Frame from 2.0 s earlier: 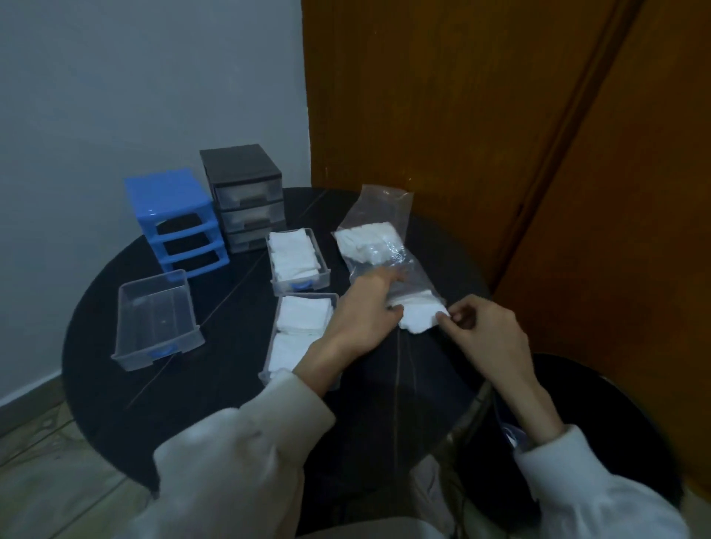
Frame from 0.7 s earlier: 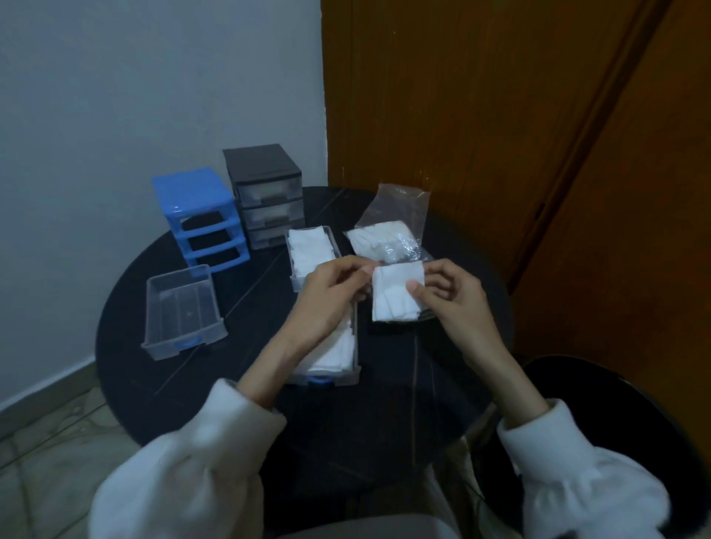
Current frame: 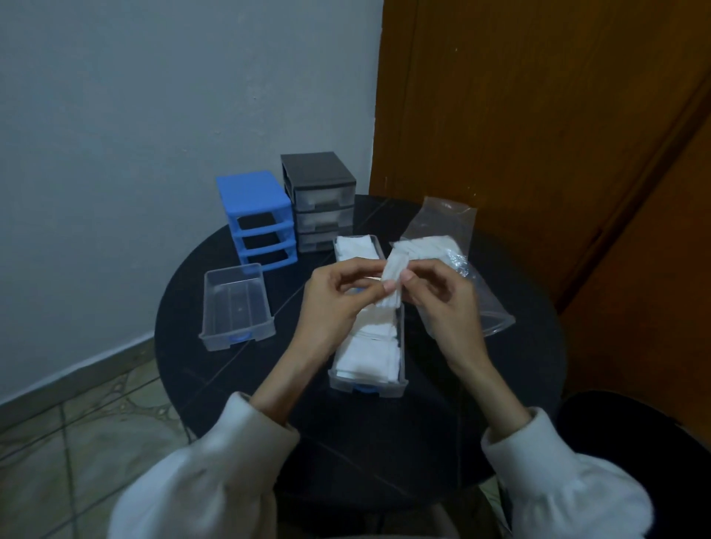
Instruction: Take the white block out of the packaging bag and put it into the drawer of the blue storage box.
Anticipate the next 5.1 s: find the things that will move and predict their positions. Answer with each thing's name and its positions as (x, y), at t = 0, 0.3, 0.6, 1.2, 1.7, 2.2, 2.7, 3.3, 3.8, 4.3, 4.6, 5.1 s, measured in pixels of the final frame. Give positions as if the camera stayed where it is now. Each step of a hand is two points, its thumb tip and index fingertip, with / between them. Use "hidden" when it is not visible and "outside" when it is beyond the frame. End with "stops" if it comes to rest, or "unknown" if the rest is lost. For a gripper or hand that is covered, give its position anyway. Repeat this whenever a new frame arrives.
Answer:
clear drawer with blue handle: (370, 350) (370, 350) (370, 350) (370, 350) (370, 350) (370, 350) (370, 350) (370, 350) (370, 350) (371, 351) (336, 351) (308, 310)
stack of white square pads: (393, 276) (399, 273) (399, 277) (391, 282) (404, 287) (388, 293) (377, 306) (370, 316) (375, 316) (351, 319) (314, 321) (291, 285)
stack of white square pads: hidden hidden hidden hidden (368, 334) (368, 351) (302, 297) stops
left hand: (394, 285)/(393, 263) (402, 301)/(397, 269) (395, 301)/(398, 268) (382, 278)/(386, 267) (365, 317)/(374, 304) (372, 334)/(381, 326) (370, 338)/(353, 321) (342, 309)/(350, 308) (332, 301)/(345, 301) (415, 329)/(391, 291) (376, 336)/(353, 294) (337, 294)/(325, 263)
right hand: (400, 274)/(395, 266) (396, 277)/(395, 270) (394, 285)/(399, 269) (391, 275)/(393, 262) (410, 275)/(411, 260) (391, 281)/(391, 268) (376, 295)/(370, 283) (369, 308)/(367, 305) (349, 344)/(348, 302) (420, 286)/(417, 256) (407, 294)/(415, 259) (404, 297)/(410, 265)

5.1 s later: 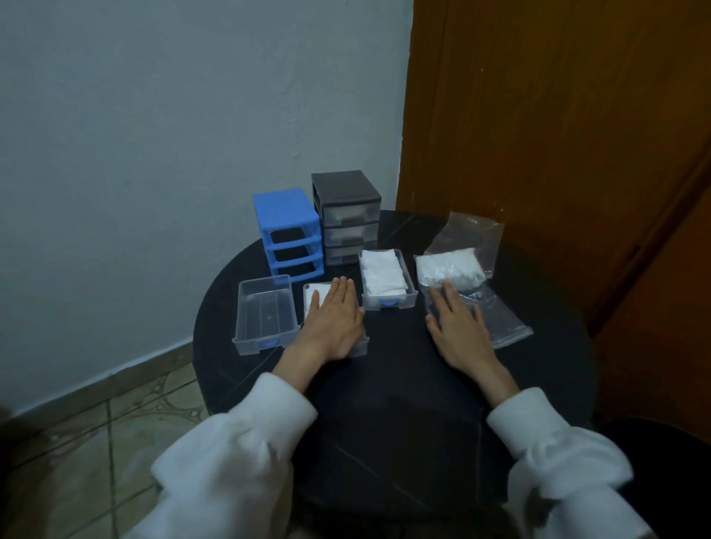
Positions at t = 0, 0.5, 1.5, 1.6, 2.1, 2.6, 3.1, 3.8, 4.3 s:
clear plastic bag of white pads: (469, 289) (470, 302) (472, 322) (470, 328) (460, 364) (460, 376) (466, 362) (454, 330) (456, 335)
clear drawer with blue handle: (332, 320) (327, 299) stops
stack of white square pads: (317, 296) (317, 281) (326, 280) stops
left hand: (360, 305)/(350, 276) (357, 283)/(356, 248) (446, 310)/(443, 279) (443, 306)/(436, 272) (433, 297)/(435, 298) (431, 298)/(433, 299) (430, 291)/(422, 282) (423, 293)/(423, 277) (422, 294)/(420, 301)
right hand: (426, 311)/(432, 279) (436, 298)/(439, 289) (480, 292)/(479, 266) (486, 286)/(470, 272) (465, 301)/(454, 292) (462, 300)/(457, 290) (458, 300)/(456, 287) (457, 297)/(459, 281) (451, 303)/(451, 298)

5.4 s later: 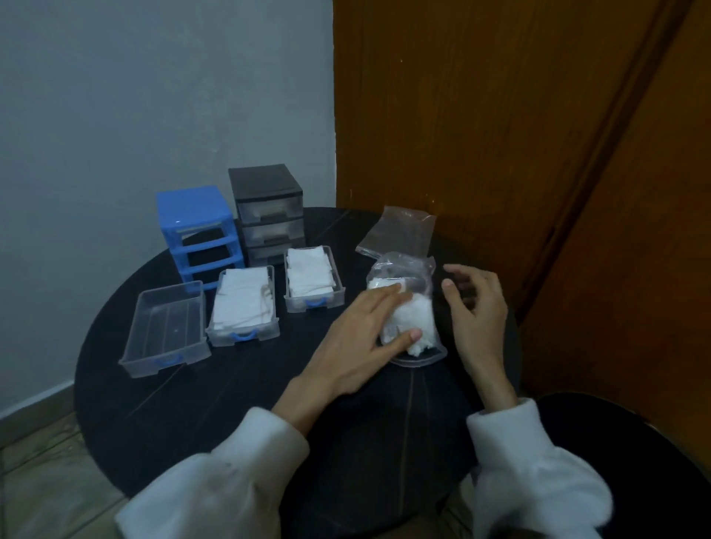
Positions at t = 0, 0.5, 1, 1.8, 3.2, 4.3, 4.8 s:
clear plastic bag of white pads: (405, 308) (410, 290) (404, 289) (405, 285) (405, 281) (382, 293) (382, 293)
clear drawer with blue handle: (166, 329) (166, 329) (166, 329) (166, 329) (166, 329) (179, 324) (152, 338)
stack of white square pads: hidden hidden hidden hidden (449, 299) (373, 270) (248, 320)
left hand: (421, 328)/(413, 286) (425, 285)/(414, 294) (418, 312)/(422, 284) (420, 305)/(423, 278) (426, 301)/(420, 275) (168, 310)/(170, 287) (107, 337)/(118, 300)
right hand: (447, 280)/(443, 266) (449, 319)/(448, 303) (444, 328)/(448, 311) (443, 317)/(446, 316) (448, 311)/(445, 299) (393, 268)/(389, 260) (293, 300)/(286, 294)

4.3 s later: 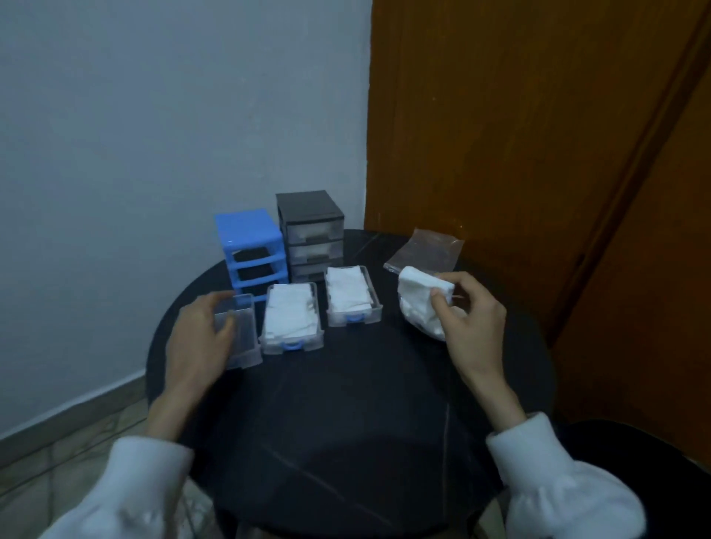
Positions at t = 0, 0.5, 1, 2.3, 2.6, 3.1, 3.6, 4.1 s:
clear plastic bag of white pads: (422, 316) (422, 316) (422, 316) (422, 316) (422, 316) (422, 316) (422, 316) (442, 302)
clear drawer with blue handle: (235, 331) (210, 344) (320, 363) (365, 381) (373, 378) (374, 380) (375, 381) (386, 394)
stack of white square pads: (425, 289) (316, 328) (381, 317) (382, 368) (382, 368) (382, 368) (382, 368) hidden
stack of white square pads: hidden hidden hidden (457, 317) (466, 318) (390, 351) (390, 358) (395, 358)
left hand: (227, 318)/(229, 298) (176, 340)/(184, 307) (290, 334)/(306, 300) (349, 347)/(372, 334) (351, 346)/(368, 329) (354, 350)/(365, 326) (358, 338)/(370, 314) (444, 313)/(445, 276)
right hand: (435, 288)/(430, 281) (342, 314)/(336, 308) (399, 292)/(395, 277) (449, 307)/(469, 285) (458, 315)/(467, 294) (389, 345)/(380, 331) (409, 334)/(393, 336) (449, 324)/(458, 303)

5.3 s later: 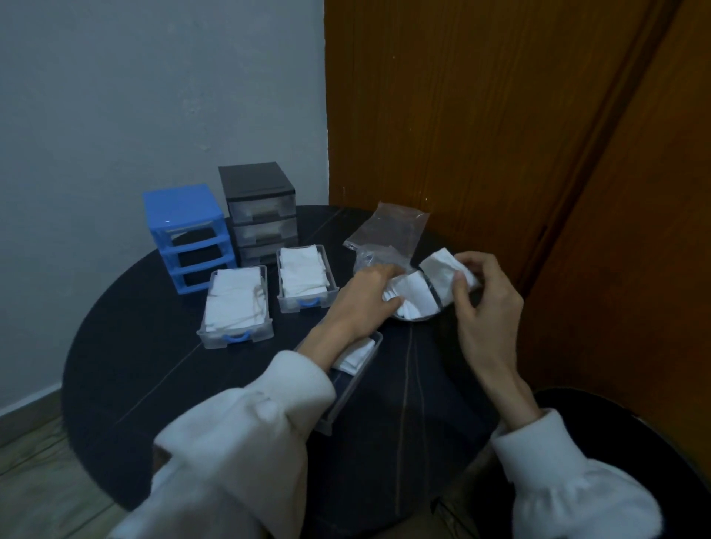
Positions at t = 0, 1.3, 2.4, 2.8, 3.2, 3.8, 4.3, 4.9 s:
clear plastic bag of white pads: (398, 282) (388, 286) (388, 286) (391, 279) (389, 281) (396, 284) (381, 283) (381, 283)
clear drawer with blue handle: (347, 382) (313, 374) (325, 378) stops
stack of white square pads: (448, 275) (292, 387) (311, 390) stops
stack of white square pads: hidden (411, 298) (414, 293) (418, 288) (416, 295) (448, 302) (438, 308) (423, 297)
left hand: (402, 295)/(406, 260) (299, 333)/(318, 316) (336, 291)/(353, 271) (386, 286)/(391, 266) (384, 282)/(391, 276) (392, 288)/(394, 258) (422, 297)/(418, 294) (393, 284)/(401, 295)
right hand: (456, 269)/(454, 256) (321, 358)/(323, 355) (420, 293)/(430, 273) (411, 296)/(419, 279) (407, 299)/(413, 282) (437, 296)/(437, 295) (421, 300)/(423, 290) (437, 291)/(433, 284)

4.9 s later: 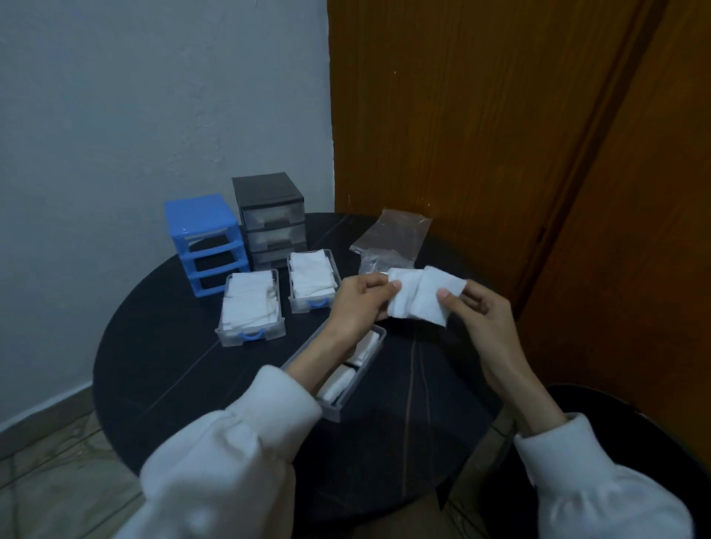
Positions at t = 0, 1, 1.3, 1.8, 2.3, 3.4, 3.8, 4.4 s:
clear plastic bag of white pads: (384, 264) (384, 264) (384, 264) (384, 264) (384, 264) (392, 282) stops
clear drawer with blue handle: (342, 369) (324, 368) (323, 371) (327, 369) (339, 369) stops
stack of white square pads: (425, 295) (336, 340) (322, 371) (319, 378) (327, 378) stops
stack of white square pads: hidden hidden hidden hidden (404, 296) (399, 300) (415, 292) (346, 332)
left hand: (397, 283)/(405, 293) (304, 327)/(321, 309) (313, 339)/(327, 318) (313, 339)/(327, 317) (359, 289)/(367, 272) (378, 296)/(386, 278) (379, 299)/(380, 273) (315, 332)/(333, 309)
right hand: (438, 289)/(434, 282) (337, 326)/(332, 311) (318, 365)/(323, 347) (320, 360)/(304, 361) (416, 302)/(410, 287) (412, 310)/(403, 295) (419, 292)/(420, 283) (361, 323)/(359, 319)

